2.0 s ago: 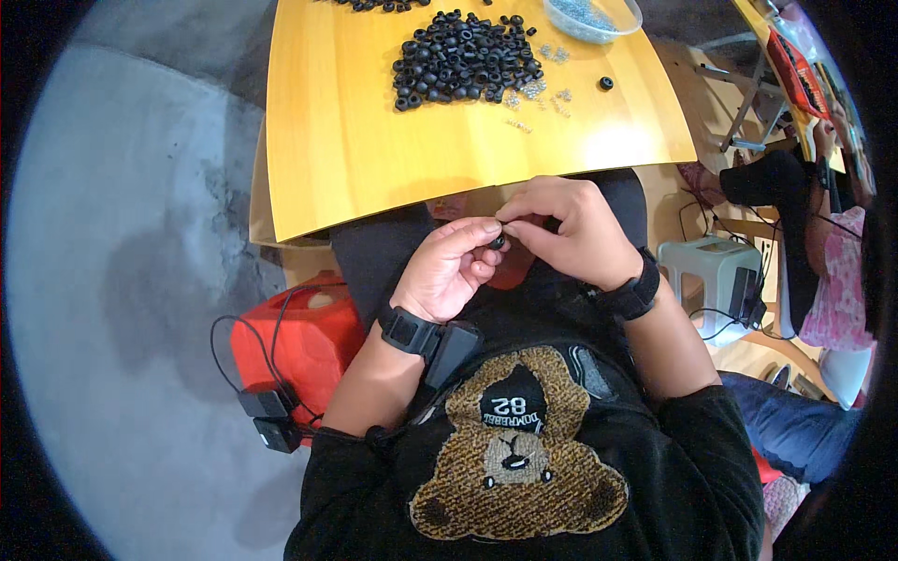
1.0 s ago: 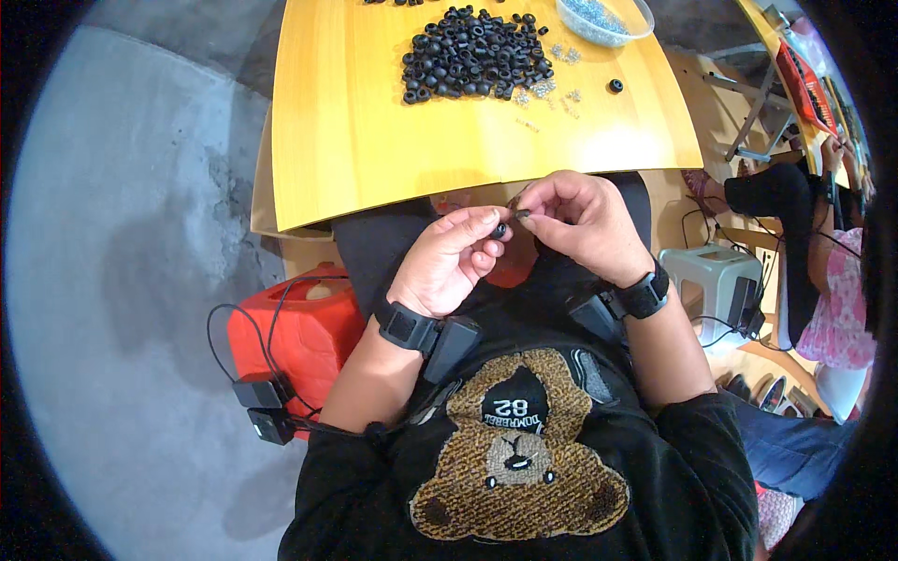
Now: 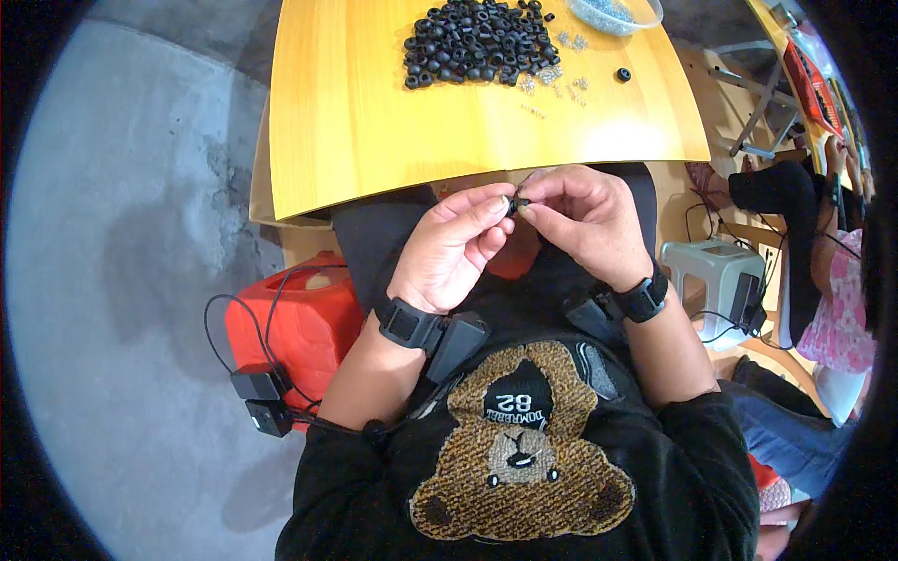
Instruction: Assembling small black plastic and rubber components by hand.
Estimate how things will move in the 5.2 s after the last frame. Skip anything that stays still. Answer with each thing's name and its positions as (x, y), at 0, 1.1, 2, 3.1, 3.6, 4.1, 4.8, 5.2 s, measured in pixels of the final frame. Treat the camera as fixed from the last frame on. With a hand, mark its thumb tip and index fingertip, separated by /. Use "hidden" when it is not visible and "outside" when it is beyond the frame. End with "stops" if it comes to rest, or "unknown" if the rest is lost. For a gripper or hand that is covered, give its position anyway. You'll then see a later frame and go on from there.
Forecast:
left hand: (489, 202)/(503, 188) (500, 203)/(509, 187) (493, 213)/(506, 195) (504, 222)/(496, 209) (490, 210)/(500, 196) (491, 207)/(500, 191) (493, 213)/(505, 197) (495, 217)/(503, 191)
right hand: (530, 208)/(530, 201) (531, 213)/(531, 206) (532, 227)/(531, 214) (528, 224)/(521, 223) (536, 221)/(531, 213) (542, 214)/(535, 202) (539, 222)/(539, 216) (536, 227)/(541, 216)

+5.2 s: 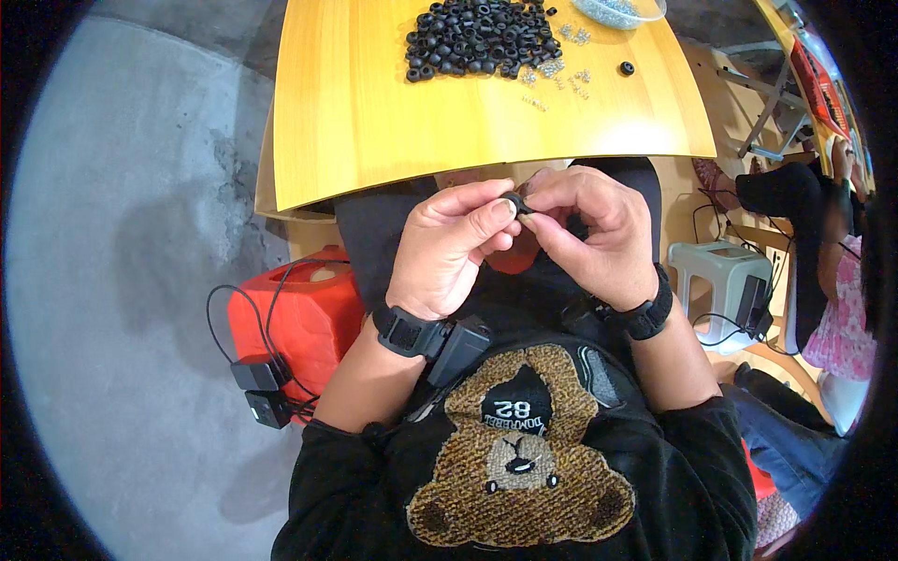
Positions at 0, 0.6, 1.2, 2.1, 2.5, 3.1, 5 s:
black round plastic shell: (514, 203) (520, 211) (519, 233) (513, 239) (510, 246) (506, 231) (499, 246)
left hand: (493, 208)/(502, 182) (505, 208)/(494, 175) (507, 230)/(498, 197) (503, 234)/(497, 209) (494, 234)/(507, 207) (486, 223)/(504, 200) (488, 227)/(495, 208)
right hand: (535, 218)/(540, 207) (532, 227)/(528, 194) (516, 265)/(499, 236) (506, 276)/(497, 243) (505, 282)/(495, 242) (503, 261)/(495, 218) (498, 269)/(500, 239)

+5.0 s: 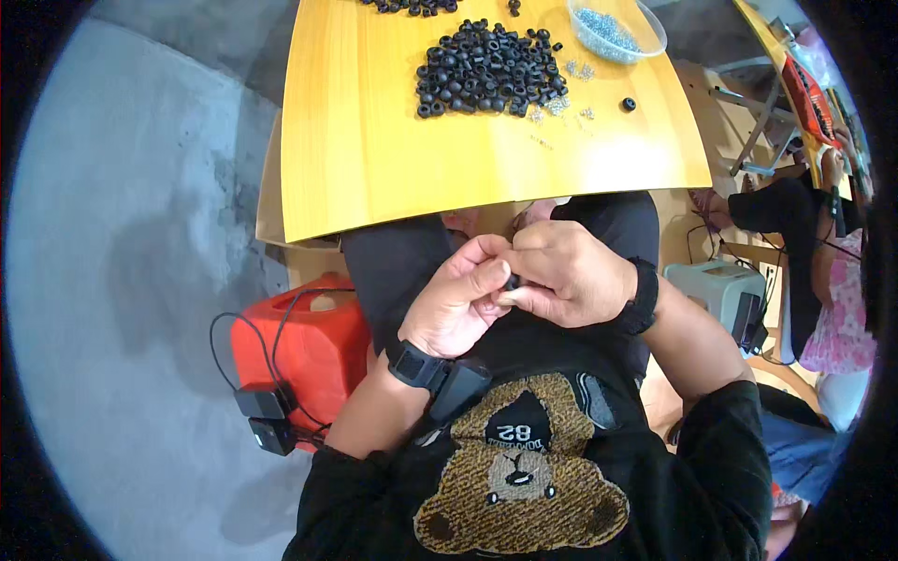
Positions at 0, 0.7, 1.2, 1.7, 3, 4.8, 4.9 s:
black round plastic shell: (511, 282) (510, 271) (370, 257) hidden hidden hidden hidden
black round plastic shell: hidden hidden hidden hidden (485, 156) (471, 203) (468, 203)
left hand: (501, 263)/(506, 244) (495, 255)/(505, 241) (347, 245)/(359, 243) (256, 232)/(263, 226) (462, 189)/(471, 180) (457, 198)/(466, 185) (455, 197)/(464, 186)
right hand: (510, 304)/(512, 276) (506, 296)/(502, 270) (512, 275)/(510, 248) (543, 270)/(542, 261) (496, 166)/(500, 153) (545, 152)/(552, 152) (536, 150)/(545, 152)

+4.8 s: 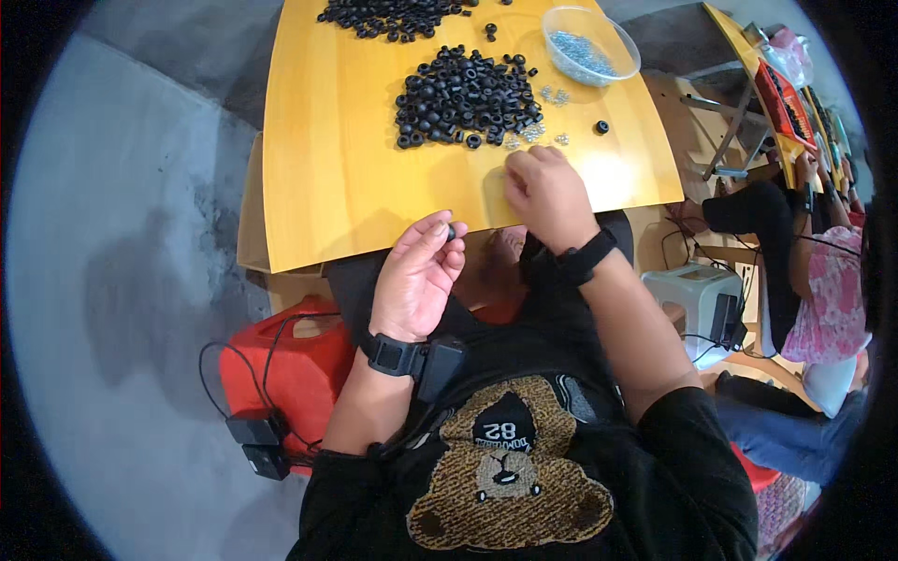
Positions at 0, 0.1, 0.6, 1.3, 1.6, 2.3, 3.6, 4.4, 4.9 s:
black round plastic shell: (450, 233) (448, 233) (452, 232) (459, 238) (468, 242) (482, 250) (467, 251) (463, 251) (450, 246)
left hand: (437, 229)/(445, 214) (435, 228)/(443, 215) (437, 230)/(445, 215) (442, 238)/(452, 218) (447, 242)/(461, 221) (462, 255)/(473, 228) (452, 251)/(462, 232) (443, 253)/(455, 235) (433, 248)/(441, 234)
right hand: (520, 178)/(527, 177) (512, 176)/(520, 178) (552, 154)/(554, 149) (552, 154)/(556, 156) (553, 163)/(557, 166) (513, 253)/(518, 246) (487, 283)/(478, 260) (497, 264)/(484, 241) (484, 138)/(491, 139)

